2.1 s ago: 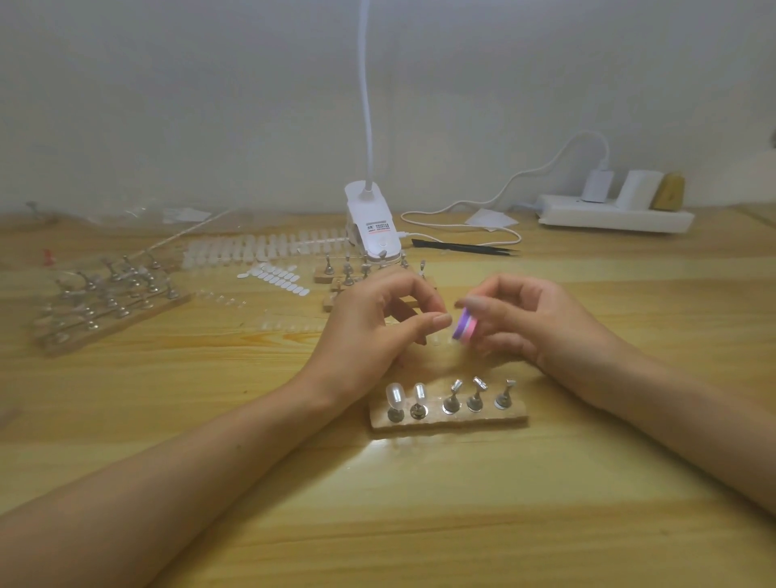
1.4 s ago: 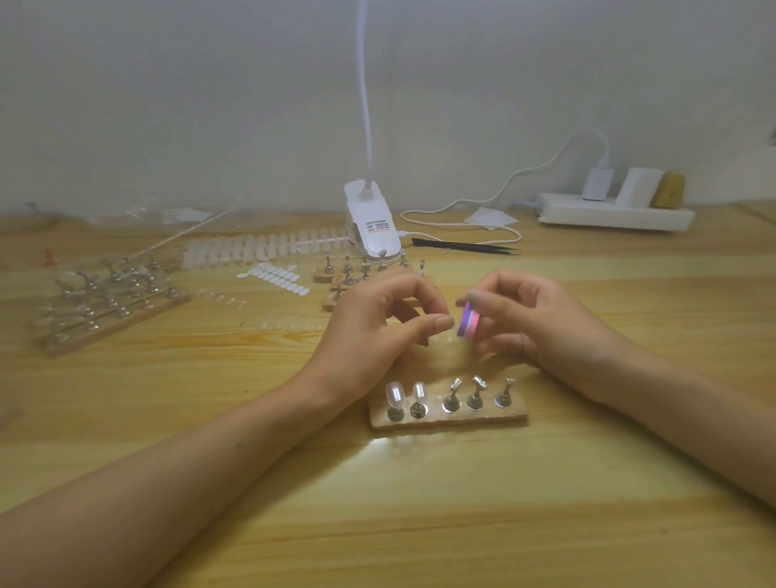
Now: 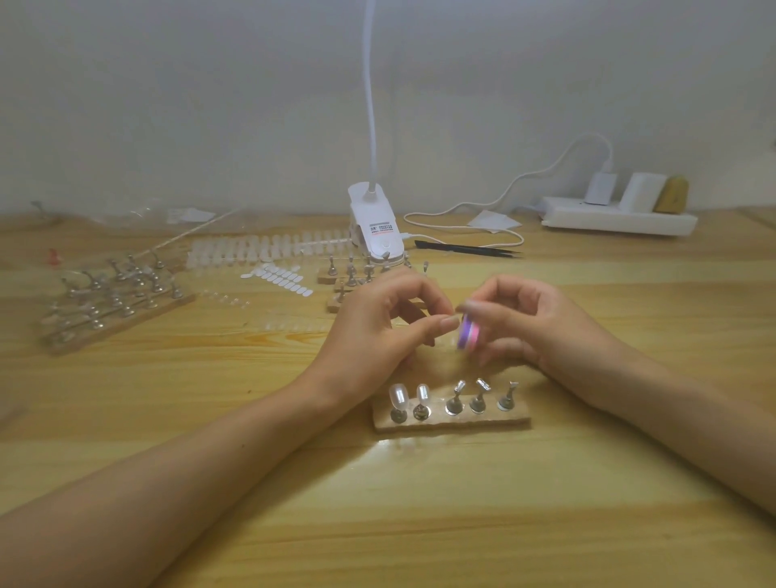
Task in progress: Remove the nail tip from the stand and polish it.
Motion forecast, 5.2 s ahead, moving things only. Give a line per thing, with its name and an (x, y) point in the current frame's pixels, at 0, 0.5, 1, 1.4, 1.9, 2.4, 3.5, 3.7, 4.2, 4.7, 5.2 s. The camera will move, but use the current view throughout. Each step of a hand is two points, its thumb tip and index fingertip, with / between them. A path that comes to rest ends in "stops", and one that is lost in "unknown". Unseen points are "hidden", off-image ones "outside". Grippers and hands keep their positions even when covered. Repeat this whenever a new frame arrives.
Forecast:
pink and purple nail buffer: (468, 332) (475, 319) (478, 331) (467, 344) (457, 332) (464, 316) (465, 323) (480, 296) (462, 319) stops
clear nail tip: (458, 318) (458, 322) (466, 327) (455, 316) (450, 313) (449, 313) (448, 300) (452, 308) stops
left hand: (455, 322)/(445, 327) (456, 324)/(444, 327) (459, 327)/(450, 330) (453, 318)/(441, 324) (449, 314)/(440, 321) (452, 315)/(440, 322) (445, 306)/(438, 308) (447, 311)/(441, 313) stops
right hand: (467, 307)/(466, 313) (474, 298)/(470, 307) (472, 309)/(474, 315) (467, 319)/(464, 320) (469, 319)/(462, 313) (473, 310)/(467, 298) (465, 325)/(450, 306) (485, 299)/(481, 290) (468, 318)/(466, 301) (466, 317)/(460, 305) (465, 317)/(459, 308)

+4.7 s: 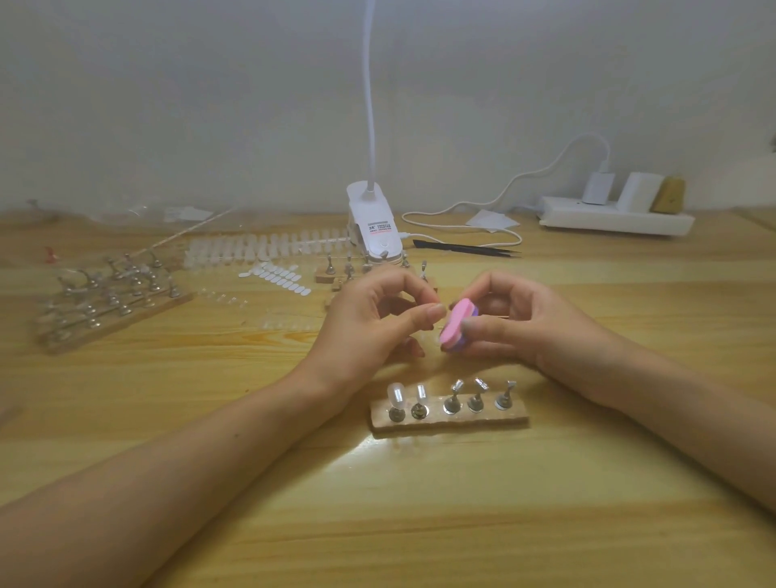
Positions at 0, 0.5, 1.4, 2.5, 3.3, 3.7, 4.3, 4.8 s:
pink and purple nail buffer: (457, 325) (456, 321) (466, 332) (474, 300) (473, 314) (475, 302) (461, 329) (463, 327)
clear nail tip: (445, 308) (444, 308) (449, 313) (457, 319) (448, 310) stops
right hand: (465, 316)/(458, 304) (463, 316)/(457, 307) (456, 322)/(461, 315) (467, 291)/(469, 289) (460, 303)/(471, 299) (463, 296)/(476, 294) (453, 308)/(464, 307) (455, 308)/(464, 305)

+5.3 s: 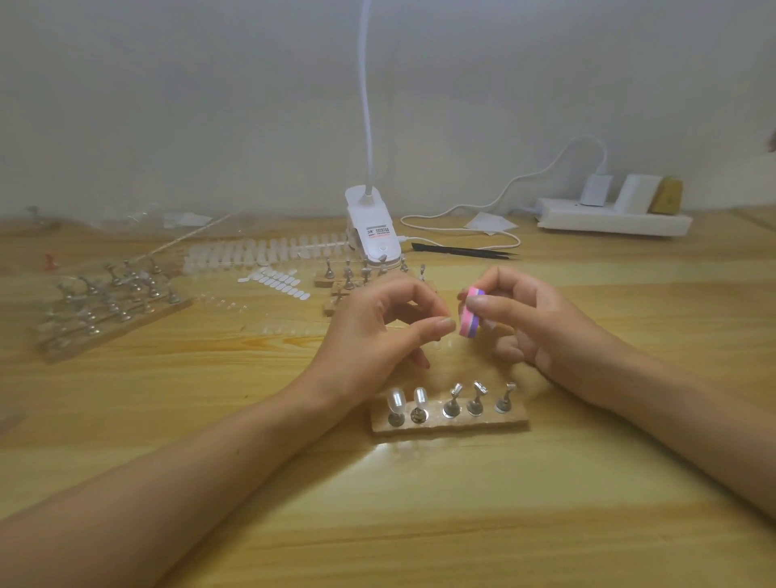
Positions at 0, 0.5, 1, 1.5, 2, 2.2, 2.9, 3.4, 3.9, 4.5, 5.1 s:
pink and purple nail buffer: (470, 315) (461, 322) (467, 309) (468, 309) (468, 304) (469, 302) (472, 301) (474, 297) (465, 317) stops
right hand: (466, 300)/(474, 301) (452, 310)/(462, 306) (459, 299)/(465, 299) (467, 302)/(467, 302) (471, 300)/(465, 297) (471, 301)/(463, 296) (471, 300)/(460, 300) (477, 293)/(468, 291) (459, 304)/(459, 306) (463, 301)/(461, 301) (464, 305)/(464, 308)

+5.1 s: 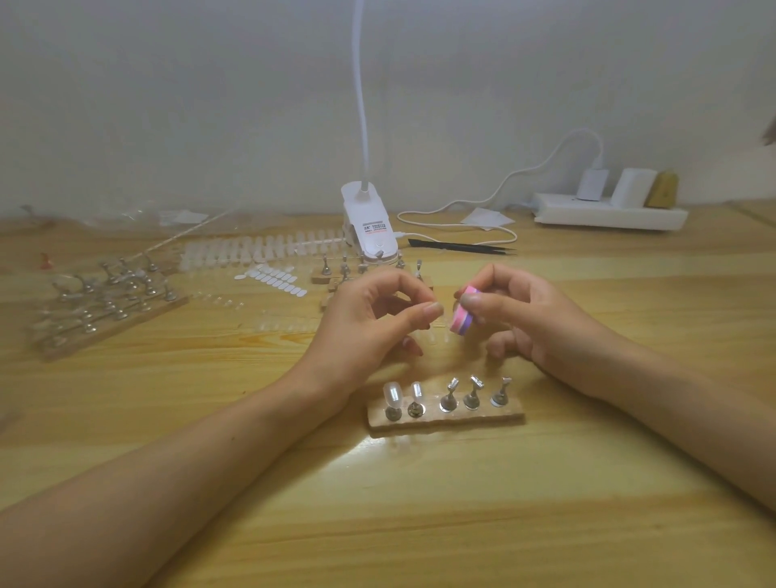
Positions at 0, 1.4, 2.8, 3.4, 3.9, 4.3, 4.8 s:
pink and purple nail buffer: (463, 313) (456, 324) (471, 298) (470, 349) stops
clear nail tip: (443, 307) (445, 309) (446, 307) (453, 326) (473, 325) (475, 326) (452, 365)
left hand: (442, 312)/(435, 314) (444, 313)/(436, 319) (447, 312)/(440, 317) (464, 323)/(449, 329) (477, 402)/(475, 317) (464, 392)/(480, 317) (462, 377)/(460, 307)
right hand: (460, 300)/(460, 303) (448, 306)/(456, 309) (477, 285)/(477, 282) (447, 346)/(439, 308) (464, 345)/(473, 323) (476, 342)/(472, 326) (451, 379)/(450, 359)

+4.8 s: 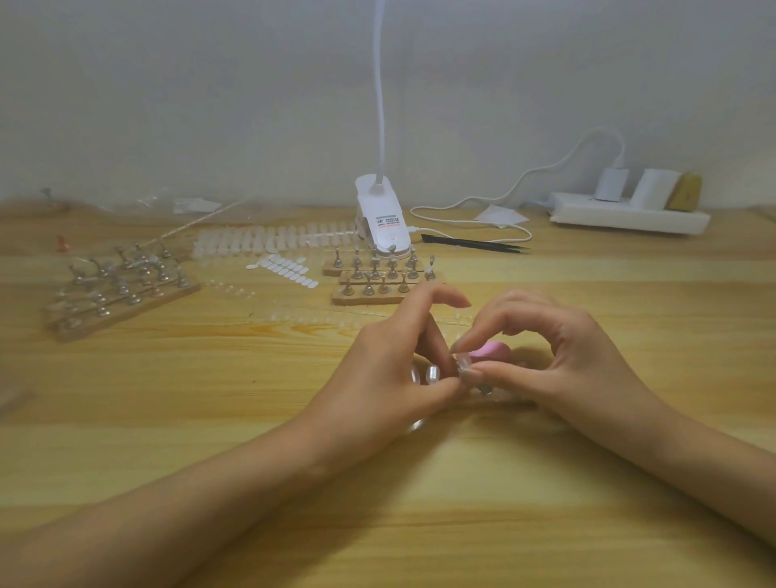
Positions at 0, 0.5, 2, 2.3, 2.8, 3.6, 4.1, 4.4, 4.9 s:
strip of clear nail tips: (358, 319) (358, 319) (358, 319) (358, 319) (443, 314) (449, 308) (454, 303) (432, 269) (323, 298)
left hand: (473, 375)/(474, 304) (479, 376)/(472, 296) (507, 376)/(467, 236) (414, 316)/(428, 309) (450, 340)/(446, 312) (437, 304)/(439, 313) (451, 294)/(442, 294) (437, 276)/(428, 272) (423, 328)/(421, 326)
right hand: (464, 376)/(462, 356) (458, 377)/(467, 366) (482, 303)/(471, 290) (475, 330)/(466, 306) (460, 333)/(459, 311) (459, 327)/(472, 340) (461, 321)/(481, 327) (461, 317)/(478, 326) (472, 345)/(471, 345)

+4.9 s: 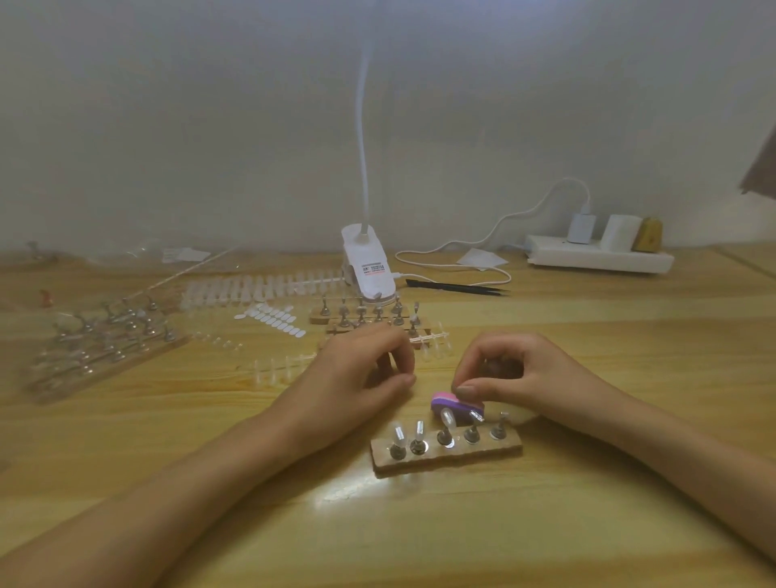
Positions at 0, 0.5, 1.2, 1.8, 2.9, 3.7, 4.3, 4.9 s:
pink and purple nail buffer: (457, 406) (461, 402) (451, 367) (455, 345) (454, 360) (456, 350) (456, 359) (463, 343)
clear nail tip: (455, 388) (433, 387) (435, 359) (443, 367) (441, 358) (438, 353) stops
left hand: (410, 376)/(407, 375) (427, 387)/(425, 384) (436, 362)/(429, 365) (445, 374)/(434, 374) (444, 363)/(431, 367) (442, 356)/(434, 355) stops
right hand: (457, 394)/(456, 393) (454, 379)/(445, 378) (458, 353)/(440, 343) (451, 355)/(435, 341) (450, 357)/(449, 336) (455, 344)/(456, 330) (450, 353)/(457, 333) (462, 348)/(463, 329)

